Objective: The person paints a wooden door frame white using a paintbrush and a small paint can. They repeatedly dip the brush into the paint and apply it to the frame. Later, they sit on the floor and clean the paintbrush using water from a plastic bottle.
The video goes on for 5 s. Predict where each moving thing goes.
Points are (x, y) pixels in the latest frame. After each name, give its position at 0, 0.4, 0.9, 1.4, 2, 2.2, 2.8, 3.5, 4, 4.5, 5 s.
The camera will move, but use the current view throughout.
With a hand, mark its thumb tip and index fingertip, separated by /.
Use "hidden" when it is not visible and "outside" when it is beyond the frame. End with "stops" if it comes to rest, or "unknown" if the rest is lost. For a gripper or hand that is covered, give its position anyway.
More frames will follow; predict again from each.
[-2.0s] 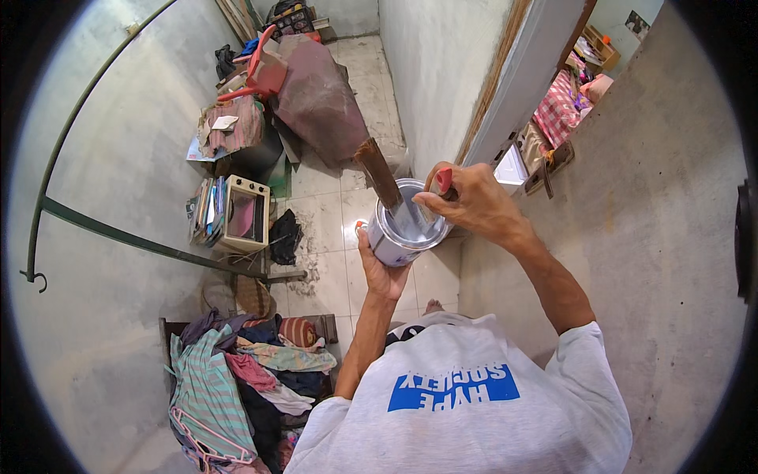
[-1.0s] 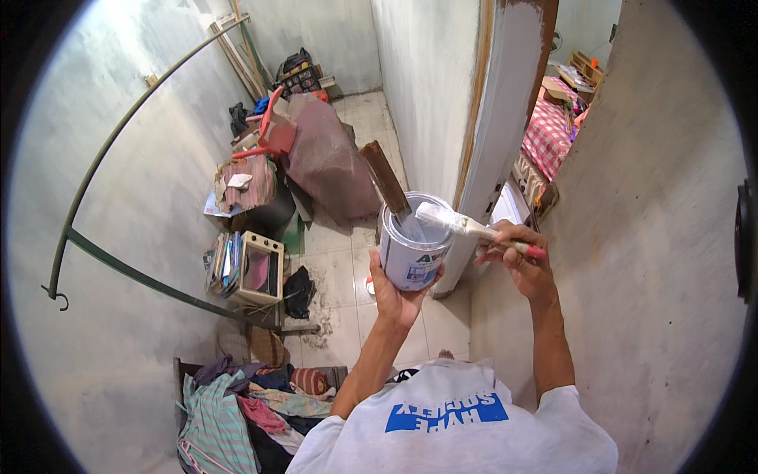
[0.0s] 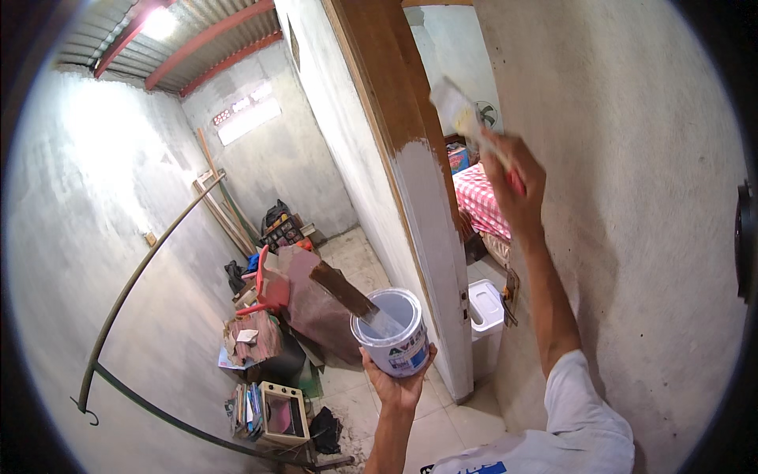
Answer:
white paint can with wooden stir stick: (392, 334) (392, 348) (391, 360) (392, 364) (392, 365) stops
paintbrush with red-tipped handle: (478, 134) (439, 79) (440, 47) (447, 68) (428, 7) (446, 64) (435, 26) (459, 128) (450, 97) (461, 151) (477, 216)
left hand: (364, 349)/(394, 326) (360, 362)/(389, 340) (362, 376)/(389, 353) (363, 378)/(389, 355) (364, 380)/(388, 358) (363, 381)/(387, 359) stops
right hand: (488, 155)/(485, 133) (448, 95)/(439, 81) (446, 57)/(438, 46) (446, 67)/(442, 66) (434, 7)/(435, 2) (445, 67)/(442, 62) (443, 32)/(436, 26) (464, 136)/(453, 125) (451, 98)/(444, 91) (466, 159)/(458, 149) (478, 224)/(470, 210)

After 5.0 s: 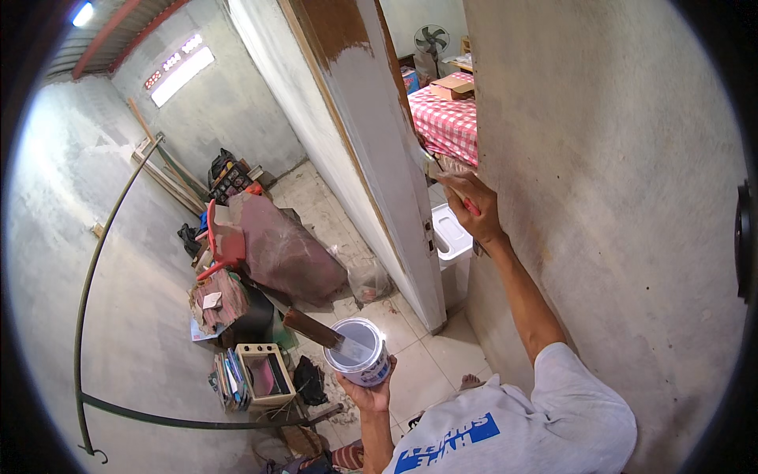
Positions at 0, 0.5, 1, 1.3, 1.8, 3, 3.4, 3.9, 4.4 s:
paintbrush with red-tipped handle: (448, 182) (441, 138) (430, 61) outside (443, 106) (432, 38) (430, 57) (432, 66) (433, 71)
right hand: (448, 191)/(439, 176) (440, 140)/(434, 133) (431, 61)/(423, 56) outside (446, 111)/(437, 98) (421, 42)/(418, 23) (427, 68)/(425, 48) (425, 72)/(423, 53) (431, 80)/(429, 60)

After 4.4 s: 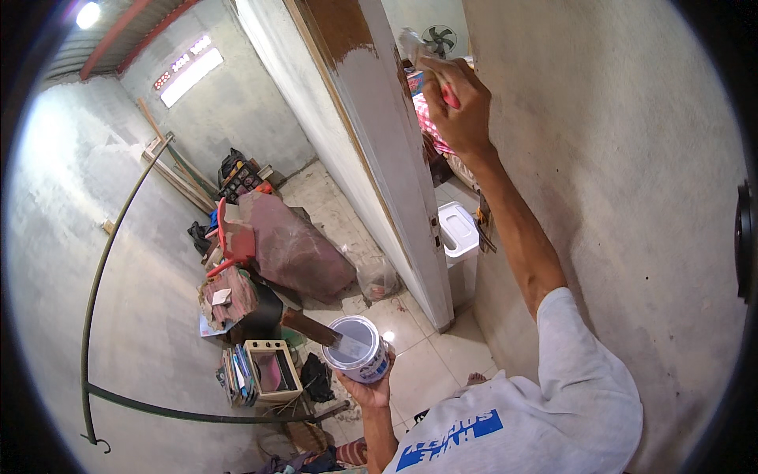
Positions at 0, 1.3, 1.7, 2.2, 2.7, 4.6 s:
paintbrush with red-tipped handle: (429, 68) (433, 117) (436, 140) (448, 150) (448, 199) (452, 187)
right hand: (427, 77)/(425, 57) (428, 130)/(426, 111) (433, 147)/(430, 128) (445, 163)/(441, 149) (451, 199)/(446, 184) (458, 206)/(456, 196)

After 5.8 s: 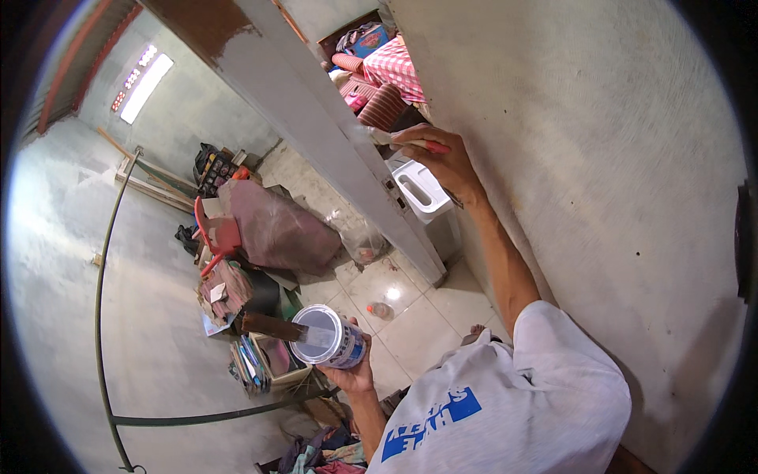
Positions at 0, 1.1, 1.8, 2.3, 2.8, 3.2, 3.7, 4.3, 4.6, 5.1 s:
white paint can with wooden stir stick: (328, 338) (328, 341) (331, 339) (336, 336) stops
paintbrush with red-tipped handle: (405, 141) (368, 91) (333, 41) (367, 121) (220, 11) (264, 32) outside outside outside outside
right hand: (401, 156)/(396, 147) (364, 100)/(356, 83) (331, 51)/(325, 45) (365, 115)/(350, 98) (244, 25)/(210, 20) (266, 48)/(254, 33) outside outside outside outside

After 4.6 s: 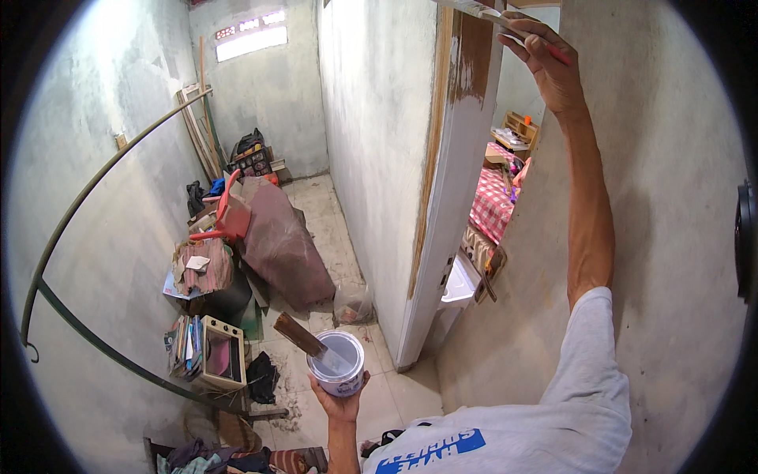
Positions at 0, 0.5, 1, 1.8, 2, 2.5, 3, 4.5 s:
paintbrush with red-tipped handle: (503, 21) (497, 33) (545, 30) (488, 40) (481, 89) (473, 61) (474, 34) (468, 134)
right hand: (530, 37)/(514, 23) (517, 44)/(510, 32) (559, 44)/(556, 29) (490, 47)/(489, 36) (478, 89)/(479, 78) (468, 66)/(471, 58) (471, 43)/(475, 35) (465, 131)/(468, 124)

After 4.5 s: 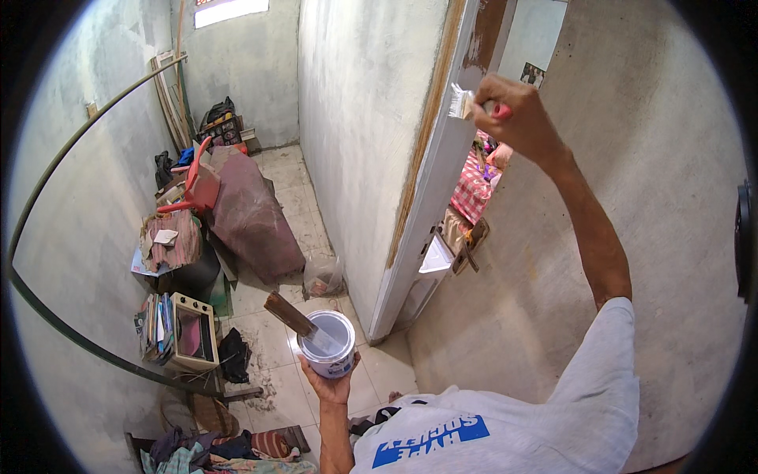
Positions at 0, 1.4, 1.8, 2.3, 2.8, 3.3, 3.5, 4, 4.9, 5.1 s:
white paint can with wooden stir stick: (327, 344) (325, 344) (322, 342) (320, 342) (319, 343) (331, 322) (340, 320) (353, 317) (368, 260) (386, 211)
paintbrush with red-tipped handle: (477, 107) (459, 151) (517, 26) (507, 81) (484, 110) (394, 253) (366, 283) (373, 290) (454, 235) (479, 200)
left hand: (298, 359)/(320, 335) (296, 356)/(317, 333) (295, 355)/(317, 332) (293, 353)/(315, 330) (291, 354)/(312, 330) (297, 340)/(320, 314) (303, 332)/(327, 308) (308, 330)/(335, 307) (324, 271)/(363, 252) (341, 222)/(385, 206)
right hand: (474, 104)/(478, 97) (457, 155)/(460, 147) (520, 34)/(519, 23) (506, 87)/(505, 78) (485, 110)/(487, 106) (394, 250)/(402, 233) (359, 285)/(372, 266) (364, 294)/(374, 281) (466, 256)/(476, 238) (474, 226)/(501, 215)

